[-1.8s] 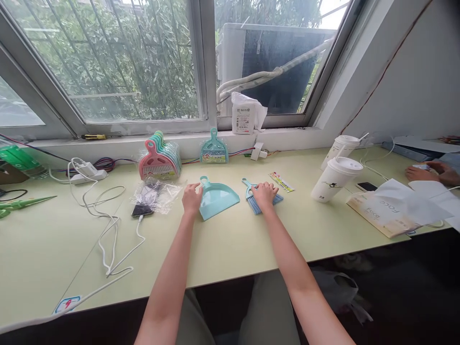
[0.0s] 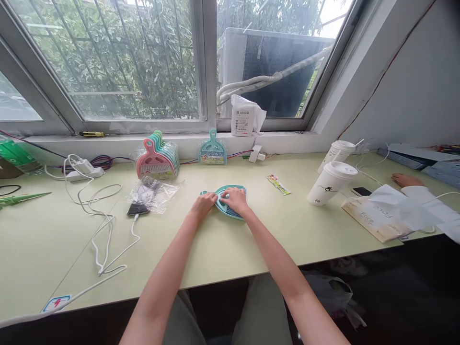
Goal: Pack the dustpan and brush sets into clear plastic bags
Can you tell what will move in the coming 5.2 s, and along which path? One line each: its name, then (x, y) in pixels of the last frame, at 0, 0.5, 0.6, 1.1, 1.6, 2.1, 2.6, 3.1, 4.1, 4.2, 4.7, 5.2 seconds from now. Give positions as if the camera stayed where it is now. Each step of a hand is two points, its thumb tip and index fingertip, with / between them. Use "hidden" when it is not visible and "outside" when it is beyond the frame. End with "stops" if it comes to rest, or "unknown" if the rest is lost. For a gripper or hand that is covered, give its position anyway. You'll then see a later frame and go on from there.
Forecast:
teal dustpan: (230, 196) (234, 195) (232, 193) (212, 187) (207, 184) (212, 185) (220, 185) (225, 189) (216, 194) (215, 193) (216, 181) (221, 180)
teal brush with blue bristles: (230, 206) (228, 203) (227, 201) (212, 191) (207, 188) (211, 187) (219, 187) (224, 191) (214, 196) (214, 194) (216, 183) (220, 182)
colorful paper label: (278, 185) (278, 185) (278, 185) (238, 190) (243, 182) (219, 188) (224, 188) (231, 190) (221, 195) (220, 194) (224, 186) (227, 185)
clear plastic bag: (157, 195) (157, 195) (157, 195) (157, 195) (157, 195) (157, 195) (157, 195) (173, 201) (179, 192) (189, 183) (205, 162) (212, 170)
left hand: (212, 202)/(216, 203) (214, 190)/(209, 178) (221, 192)/(220, 186) (207, 190)/(202, 185) (201, 188)/(202, 186) (213, 195)/(208, 185) (203, 186)/(199, 180) (200, 195)/(197, 192) (194, 194)/(197, 183) (200, 193)/(204, 184) (197, 180)/(192, 176) (212, 185)/(213, 181)
right hand: (221, 199)/(222, 199) (226, 192)/(228, 191) (233, 184)/(232, 186) (247, 190)/(241, 189) (245, 184)/(243, 179) (216, 195)/(217, 185) (227, 192)/(228, 188) (234, 193)/(235, 189) (223, 197)/(224, 192) (223, 197)/(224, 191) (224, 190)/(225, 186) (226, 188)/(228, 186)

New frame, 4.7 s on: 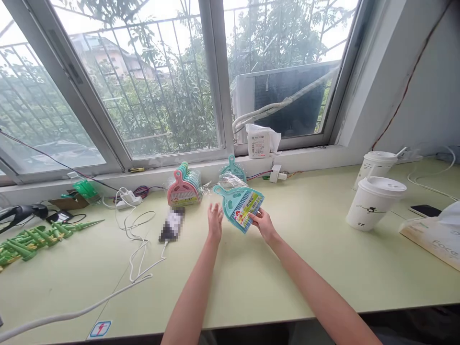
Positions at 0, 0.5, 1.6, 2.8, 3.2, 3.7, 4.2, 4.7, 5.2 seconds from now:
teal dustpan: (239, 204) (244, 203) (240, 205) (240, 207) (234, 214) (240, 207) (249, 199) (249, 200) (241, 203)
teal brush with blue bristles: (239, 206) (244, 205) (240, 207) (240, 208) (234, 212) (240, 207) (250, 202) (249, 202) (242, 205)
clear plastic bag: (227, 187) (235, 195) (232, 200) (231, 203) (225, 210) (232, 202) (245, 196) (247, 199) (241, 205)
left hand: (221, 204)/(216, 201) (235, 208)/(237, 204) (234, 215)/(238, 212) (242, 219)/(244, 207) (239, 219)/(241, 206) (243, 218)/(245, 205) (241, 209)/(233, 201) (241, 210)/(242, 206) (236, 214)/(230, 210)
right hand: (247, 213)/(249, 209) (250, 211)/(252, 209) (244, 216)/(246, 212) (245, 218)/(247, 214) (240, 223)/(242, 217) (244, 218)/(246, 213) (254, 210)/(256, 205) (254, 210)/(257, 206) (251, 213)/(249, 213)

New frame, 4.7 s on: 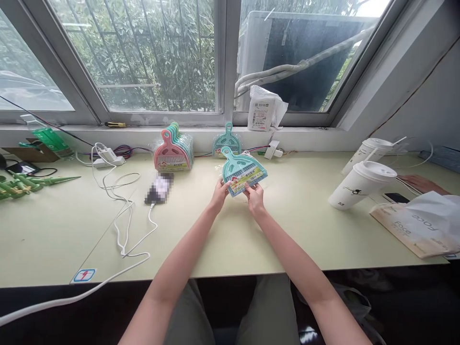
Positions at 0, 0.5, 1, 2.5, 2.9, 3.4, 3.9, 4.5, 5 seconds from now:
teal dustpan: (241, 172) (232, 174) (228, 180) (230, 155) (225, 146) stops
teal brush with blue bristles: (241, 173) (233, 176) (228, 182) (230, 158) (225, 148) stops
colorful paper label: (246, 179) (236, 183) (230, 188) (229, 164) (225, 154) stops
clear plastic bag: (240, 170) (232, 176) (228, 181) (229, 156) (225, 146) stops
pink dustpan: (170, 154) (170, 154) (170, 154) (170, 154) (170, 154) (170, 154) (171, 154) (172, 155) (200, 146)
pink brush with white bristles: (170, 158) (170, 158) (170, 158) (170, 158) (170, 158) (170, 158) (171, 158) (172, 159) (201, 151)
colorful paper label: (172, 166) (172, 166) (172, 166) (172, 166) (172, 166) (172, 166) (172, 166) (172, 166) (204, 161)
clear plastic bag: (170, 156) (170, 156) (170, 156) (170, 156) (170, 156) (170, 156) (171, 156) (172, 156) (199, 150)
left hand: (232, 180)/(233, 177) (226, 184)/(220, 180) (220, 187)/(219, 180) (217, 164)/(217, 163) (214, 153)/(213, 149) (210, 157)/(206, 151) unknown
right hand: (246, 182)/(249, 178) (241, 184)/(239, 185) (246, 184)/(244, 185) (241, 161)/(244, 157) (234, 151)/(238, 142) (230, 159)/(231, 150) (226, 194)/(219, 198) (229, 191)/(221, 194) (227, 184)/(233, 172)

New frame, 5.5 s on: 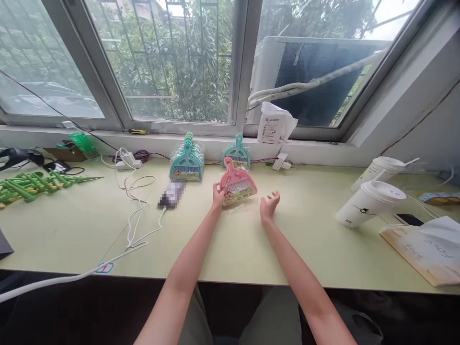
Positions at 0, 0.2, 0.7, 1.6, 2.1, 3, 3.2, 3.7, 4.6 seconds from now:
pink dustpan: (236, 184) (237, 184) (243, 183) (244, 187) (246, 189) (250, 195) (246, 195) (238, 192) (241, 203)
pink brush with white bristles: (237, 187) (238, 187) (243, 186) (244, 190) (246, 192) (250, 197) (251, 197) (265, 196) (281, 210)
colorful paper label: (238, 195) (237, 197) (244, 194) (248, 195) (310, 198) stops
clear plastic bag: (236, 187) (237, 187) (243, 186) (201, 192) stops
right hand: (261, 196)/(265, 188) (248, 196)/(244, 198) (249, 193)/(253, 191) (252, 192)/(255, 191) (286, 186)/(274, 192) (259, 187)/(259, 190) (257, 187)/(258, 190) (270, 185)/(273, 187) (279, 198)/(280, 199)

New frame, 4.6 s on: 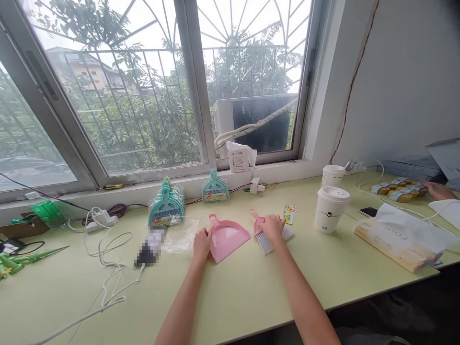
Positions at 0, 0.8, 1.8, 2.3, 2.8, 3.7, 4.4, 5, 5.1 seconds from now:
pink dustpan: (227, 239) (238, 228) (241, 233) (234, 231) (219, 225) (221, 229) (225, 230) stops
pink brush with white bristles: (267, 236) (239, 235) (243, 240) (235, 241) (221, 229) (222, 232) (226, 235) stops
colorful paper label: (289, 215) (289, 215) (289, 215) (289, 215) (275, 214) (227, 239) (232, 239) stops
left hand: (209, 231)/(210, 238) (224, 239)/(232, 235) (232, 244)/(236, 244) (229, 232)/(228, 225) (214, 227)/(213, 220) (215, 226)/(219, 222) (225, 243)/(225, 224) (225, 239)/(224, 223) (225, 240)/(225, 224)
right hand: (262, 223)/(263, 223) (232, 234)/(231, 234) (240, 235)/(237, 238) (231, 227)/(234, 225) (271, 223)/(273, 219) (238, 235)/(236, 234) (242, 231)/(233, 228) (237, 225)/(234, 222) (238, 225)/(234, 223)

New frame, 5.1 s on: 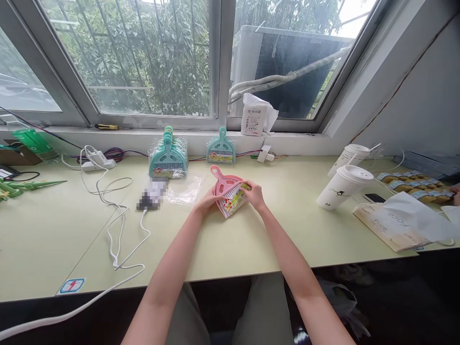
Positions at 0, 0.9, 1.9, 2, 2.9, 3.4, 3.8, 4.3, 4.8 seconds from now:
pink dustpan: (229, 191) (228, 186) (231, 189) (232, 190) (223, 183) (228, 176) (228, 175) (234, 172) (232, 172)
pink brush with white bristles: (230, 195) (229, 189) (232, 190) (234, 190) (224, 183) (230, 179) (230, 178) (235, 175) (233, 175)
colorful paper label: (236, 198) (236, 194) (241, 189) (244, 189) (229, 189) (235, 185) stops
clear plastic bag: (183, 190) (183, 190) (180, 195) (184, 193) (210, 173) (222, 171) (223, 172) (232, 172) (231, 172)
left hand: (229, 198)/(230, 184) (227, 194)/(224, 180) (205, 194)/(203, 188) (201, 193)/(202, 187) (215, 184)/(215, 173) (216, 179)/(221, 176) (221, 181)/(221, 175) (233, 188)/(233, 181) (228, 185)/(225, 176)
right hand: (242, 188)/(239, 185) (245, 183)/(255, 174) (243, 191)/(241, 187) (245, 193)/(243, 188) (229, 190)/(231, 186) (235, 186)/(237, 184) (234, 186)/(236, 183) (239, 185)/(247, 177) (238, 183)/(244, 175)

